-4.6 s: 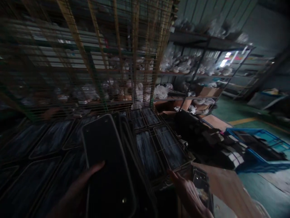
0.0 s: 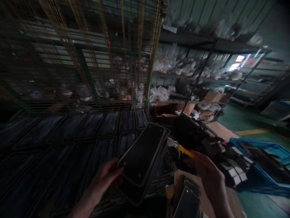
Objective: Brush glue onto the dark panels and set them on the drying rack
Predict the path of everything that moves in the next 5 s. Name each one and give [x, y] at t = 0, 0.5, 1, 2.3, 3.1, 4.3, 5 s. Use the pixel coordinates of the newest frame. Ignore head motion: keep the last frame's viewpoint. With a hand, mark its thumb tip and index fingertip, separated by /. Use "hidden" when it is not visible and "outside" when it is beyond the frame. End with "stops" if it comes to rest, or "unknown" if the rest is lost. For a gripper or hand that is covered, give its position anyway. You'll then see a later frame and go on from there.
yellow-handled glue brush: [184, 150] [158, 138] [141, 161] [156, 128] [148, 154] [165, 131] hidden
dark rounded panel: [143, 153] [144, 153] [145, 152] [145, 152] [144, 153] [145, 152] [145, 146]
left hand: [126, 167]/[124, 166] [121, 166]/[121, 166] [119, 165]/[121, 165] [116, 167]/[120, 163] [116, 168]/[119, 167] [121, 165]/[121, 164] [120, 157]/[121, 149]
right hand: [199, 162]/[195, 153] [159, 141]/[157, 139] [148, 156]/[145, 154] [158, 131]/[159, 128] [155, 157]/[155, 152] [169, 138]/[168, 134] unknown

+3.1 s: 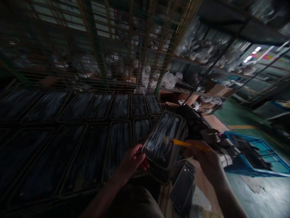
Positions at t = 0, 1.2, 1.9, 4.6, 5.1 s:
yellow-handled glue brush: [180, 143] [192, 122] hidden hidden hidden
dark rounded panel: [163, 139] [164, 139] [168, 134] outside [6, 102]
left hand: [149, 153]/[148, 152] [155, 151]/[152, 150] [162, 146]/[159, 138] outside unknown
right hand: [192, 147]/[188, 142] [197, 129]/[194, 124] unknown

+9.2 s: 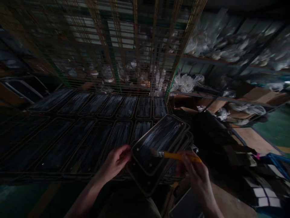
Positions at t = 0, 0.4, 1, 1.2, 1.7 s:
yellow-handled glue brush: [173, 156] [188, 133] [182, 119] [179, 124] [160, 163]
right hand: [183, 157]/[179, 153] [194, 135]/[191, 133] [188, 119]/[185, 119] [183, 125]/[180, 123] [169, 162]/[165, 162]

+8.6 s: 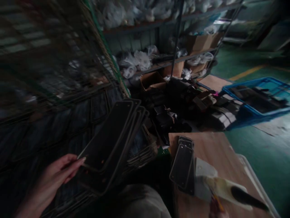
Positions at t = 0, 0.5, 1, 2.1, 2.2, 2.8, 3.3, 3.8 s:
yellow-handled glue brush: hidden hidden [103, 111] [93, 110] [97, 104] [69, 122] [62, 171] [104, 105]
dark rounded panel: [98, 134] [100, 137] [82, 141] [80, 142] [79, 141] [81, 139] [81, 139] [83, 142]

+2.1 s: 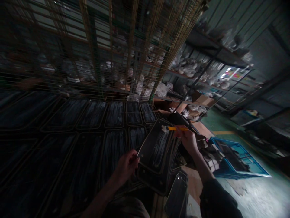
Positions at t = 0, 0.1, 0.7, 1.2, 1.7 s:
yellow-handled glue brush: [174, 128] [174, 124] [164, 131] [157, 164] [175, 126]
right hand: [178, 128]/[175, 128] [175, 124]/[173, 123] [167, 133]/[164, 133] [166, 168]/[160, 166] [177, 128]/[174, 127]

